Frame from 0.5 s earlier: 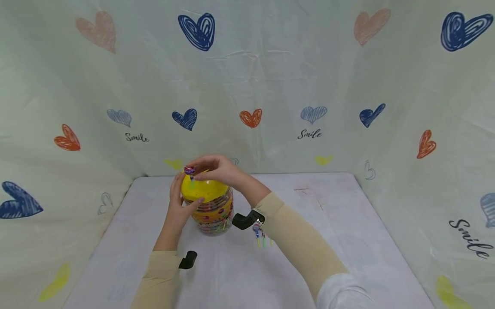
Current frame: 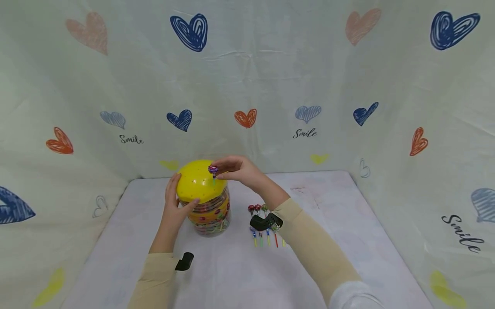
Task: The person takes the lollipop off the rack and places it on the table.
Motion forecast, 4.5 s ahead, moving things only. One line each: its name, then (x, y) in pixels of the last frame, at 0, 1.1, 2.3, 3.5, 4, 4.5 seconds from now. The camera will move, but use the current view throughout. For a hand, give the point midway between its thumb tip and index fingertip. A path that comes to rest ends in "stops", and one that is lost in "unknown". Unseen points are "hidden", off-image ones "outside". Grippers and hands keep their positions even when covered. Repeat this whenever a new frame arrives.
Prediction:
purple-wrapped lollipop: (213, 172) (267, 197) (303, 215) (301, 218) stops
right hand: (211, 171) (265, 198) (303, 215) stops

